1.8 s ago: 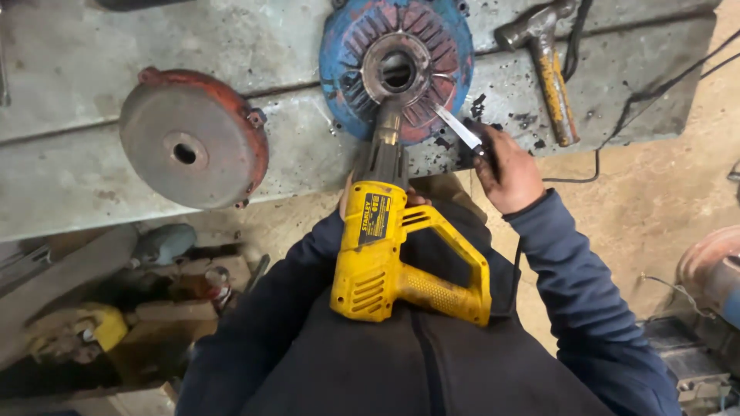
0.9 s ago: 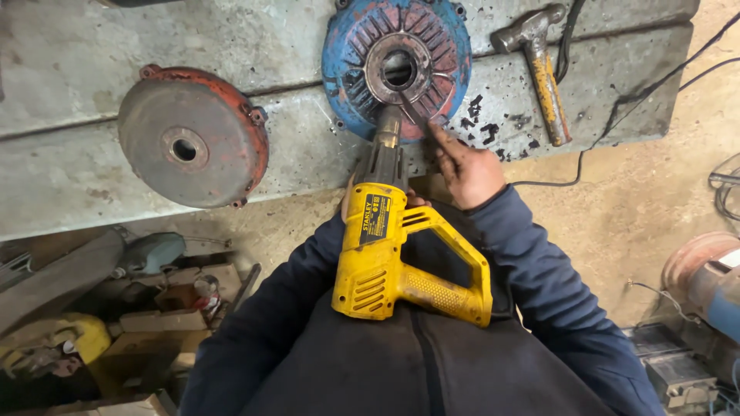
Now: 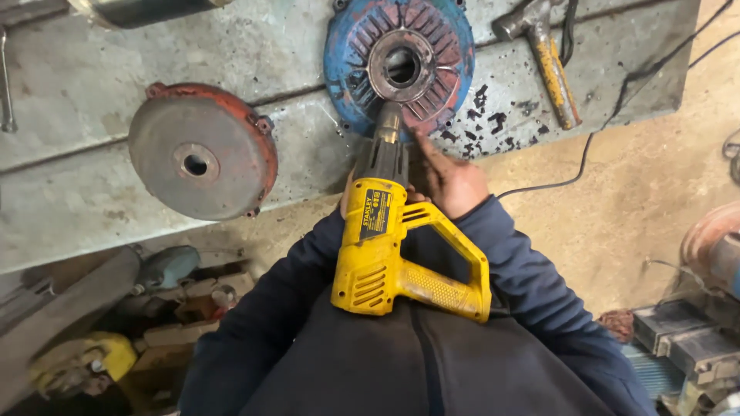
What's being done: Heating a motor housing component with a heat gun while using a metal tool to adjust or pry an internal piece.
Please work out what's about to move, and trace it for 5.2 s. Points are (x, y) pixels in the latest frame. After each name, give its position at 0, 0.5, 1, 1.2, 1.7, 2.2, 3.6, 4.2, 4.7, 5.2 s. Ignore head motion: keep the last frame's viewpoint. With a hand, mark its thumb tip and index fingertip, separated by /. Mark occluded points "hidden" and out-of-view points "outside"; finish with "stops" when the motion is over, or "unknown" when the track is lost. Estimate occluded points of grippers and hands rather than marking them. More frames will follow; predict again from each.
yellow Stanley heat gun: (373, 225) (361, 229) (349, 222) (351, 222) (348, 220) (348, 219) (378, 225) (404, 225) (423, 216) (473, 211)
metal knife with dark handle: (416, 136) (431, 140) (447, 142) (449, 141) (434, 148) (445, 155) (437, 138) (453, 100) (488, 92) (469, 76)
left hand: (355, 171)/(410, 195) (337, 159)/(409, 195) (346, 145)/(403, 190) (350, 146)/(406, 195) (347, 145)/(401, 189) (347, 147)/(399, 191) (357, 160)/(415, 176) (372, 165)/(440, 180) (388, 158)/(446, 151) (416, 168)/(476, 153)
right hand: (431, 166)/(422, 131) (439, 172)/(440, 137) (444, 182)/(452, 140) (441, 185)/(449, 144) (442, 187)/(448, 149) (451, 186)/(456, 150) (461, 157)/(451, 128) (477, 129)/(459, 104) (506, 115)/(486, 94) (501, 78)/(477, 63)

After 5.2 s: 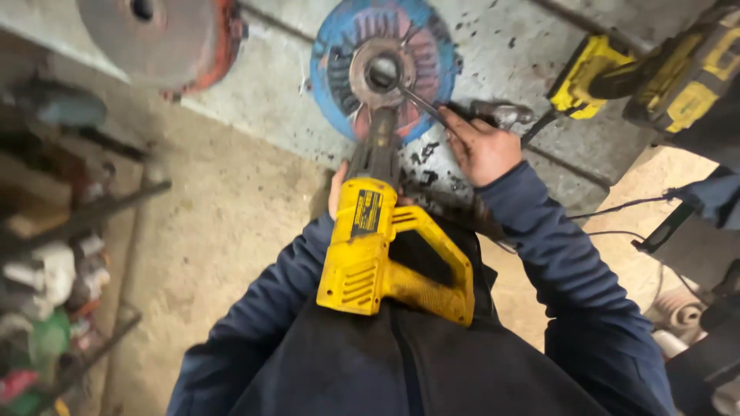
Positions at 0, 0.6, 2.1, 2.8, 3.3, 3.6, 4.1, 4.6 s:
yellow Stanley heat gun: (363, 224) (395, 230) (396, 232) (397, 234) (400, 229) (403, 230) stops
metal knife with dark handle: (431, 110) (449, 106) (450, 94) (440, 96) (447, 101) (435, 118) (437, 117) (449, 82)
left hand: (341, 156)/(396, 179) (362, 166)/(418, 171) (361, 170)/(417, 171) (360, 173)/(415, 172) (365, 172)/(418, 174) (372, 170)/(424, 173) (370, 175)/(426, 180) (367, 175)/(423, 177)
right hand: (452, 130)/(444, 105) (466, 121)/(453, 97) (469, 114)/(452, 95) (472, 118)/(453, 96) (471, 119)/(449, 99) (467, 127)/(448, 106) (470, 131)/(448, 108) (465, 97)/(475, 89)

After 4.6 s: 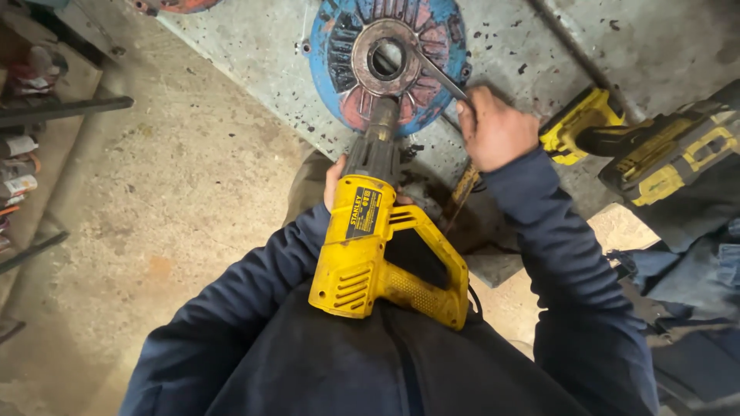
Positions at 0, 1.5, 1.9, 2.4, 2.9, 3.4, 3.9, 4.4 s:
yellow Stanley heat gun: (358, 223) (365, 221) (364, 219) (363, 213) (316, 152) (291, 69) (317, 55) (305, 61)
metal knife with dark handle: (450, 84) (447, 111) (450, 108) (446, 118) (464, 136) (472, 156) (427, 155) (437, 127)
left hand: (340, 150)/(395, 170) (353, 148)/(404, 175) (349, 148)/(403, 172) (346, 141)/(401, 171) (352, 53)/(400, 100) (398, 24)/(393, 78) outside/(356, 102) outside/(333, 113)
right hand: (460, 105)/(472, 100) (468, 125)/(475, 125) (469, 122)/(476, 121) (463, 131)/(472, 131) (469, 161)/(475, 147) (446, 185)/(468, 175) (405, 177)/(424, 166) (407, 157)/(438, 138)

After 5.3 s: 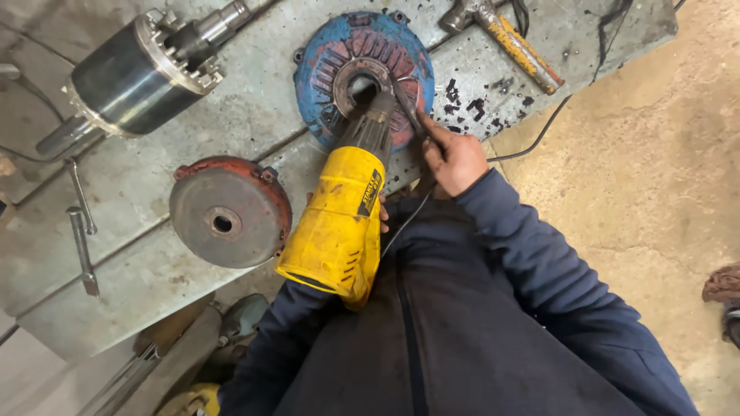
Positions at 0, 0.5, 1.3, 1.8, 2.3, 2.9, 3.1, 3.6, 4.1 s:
yellow Stanley heat gun: (342, 203) (329, 208) (335, 204) (336, 192) (343, 199) (339, 196) (341, 212) (343, 198) (384, 201)
metal knife with dark handle: (414, 119) (438, 116) (419, 122) (430, 107) (432, 100) (409, 113) (426, 108) (436, 101) (440, 67)
left hand: (304, 195)/(374, 202) (335, 197)/(368, 201) (321, 186)/(381, 201) (313, 198)/(359, 211) (333, 184)/(380, 196) (347, 193)/(376, 190) (346, 196)/(373, 188) (356, 210)/(377, 186) (363, 193)/(415, 185)
right hand: (429, 144)/(421, 110) (458, 144)/(449, 114) (432, 153)/(426, 116) (456, 137)/(440, 106) (451, 130)/(436, 94) (424, 132)/(411, 103) (439, 133)/(426, 103) (455, 126)/(441, 94) (468, 81)/(444, 57)

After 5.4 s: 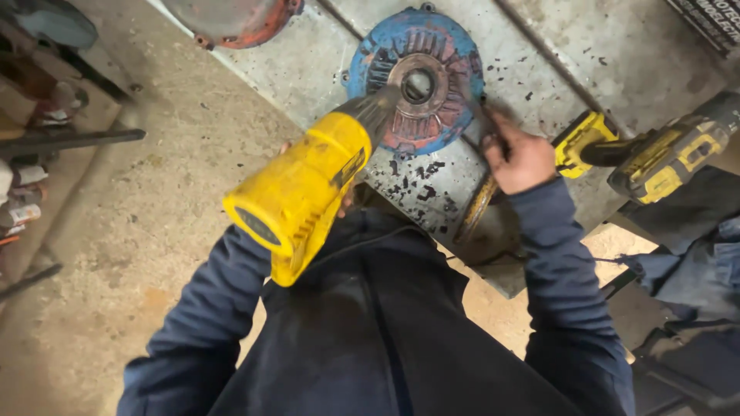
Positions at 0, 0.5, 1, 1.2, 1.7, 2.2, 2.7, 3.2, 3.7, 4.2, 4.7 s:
yellow Stanley heat gun: (312, 171) (288, 146) (274, 120) (272, 124) (302, 140) (276, 126) (290, 115) (291, 113) (284, 131) (279, 126) (283, 137)
metal knife with dark handle: (482, 116) (491, 133) (444, 88) (412, 56) (353, 42) hidden hidden hidden (447, 40) (406, 48) (417, 79)
left hand: (281, 137)/(349, 156) (280, 109)/(340, 148) (290, 121)/(318, 140) (286, 123)/(315, 141) (304, 132)/(333, 155) (265, 103)/(311, 141) (286, 98)/(327, 131) (265, 88)/(325, 129) (262, 101)/(319, 147) (271, 103)/(322, 144) (271, 127)/(312, 157)
right hand: (485, 144)/(488, 113) (492, 152)/(505, 138) (451, 112)/(462, 90) (428, 77)/(429, 58) (389, 43)/(393, 35) (374, 68)/(381, 60) (397, 27)/(393, 19) unknown

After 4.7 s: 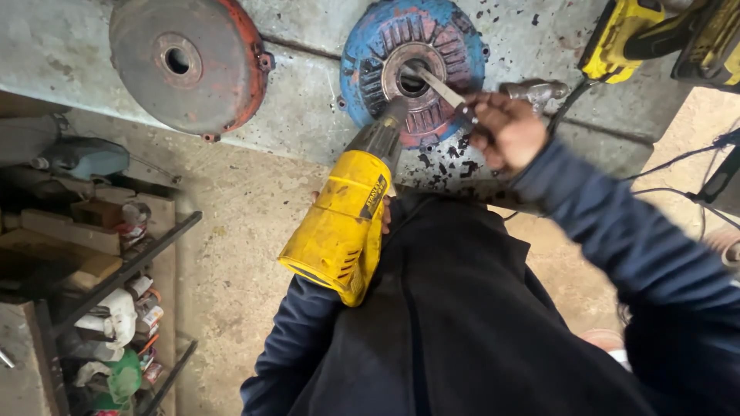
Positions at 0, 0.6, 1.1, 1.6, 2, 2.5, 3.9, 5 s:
yellow Stanley heat gun: (346, 206) (336, 212) (296, 196) (281, 194) (278, 190) (287, 190) (308, 210) (422, 216)
metal knife with dark handle: (451, 97) (446, 130) (422, 144) (411, 153) (413, 157) (403, 155) (417, 48) outside
left hand: (333, 205)/(378, 208) (334, 197)/(371, 195) (301, 190)/(334, 193) (285, 186)/(321, 205) (267, 166)/(317, 200) (270, 167)/(320, 196) (296, 198)/(347, 199) (382, 216)/(409, 186)
right hand: (480, 107)/(463, 106) (473, 149)/(456, 150) (429, 180)/(437, 153) (414, 189)/(422, 165) (421, 193)/(428, 171) (409, 188)/(415, 164) (452, 45)/(432, 35) outside

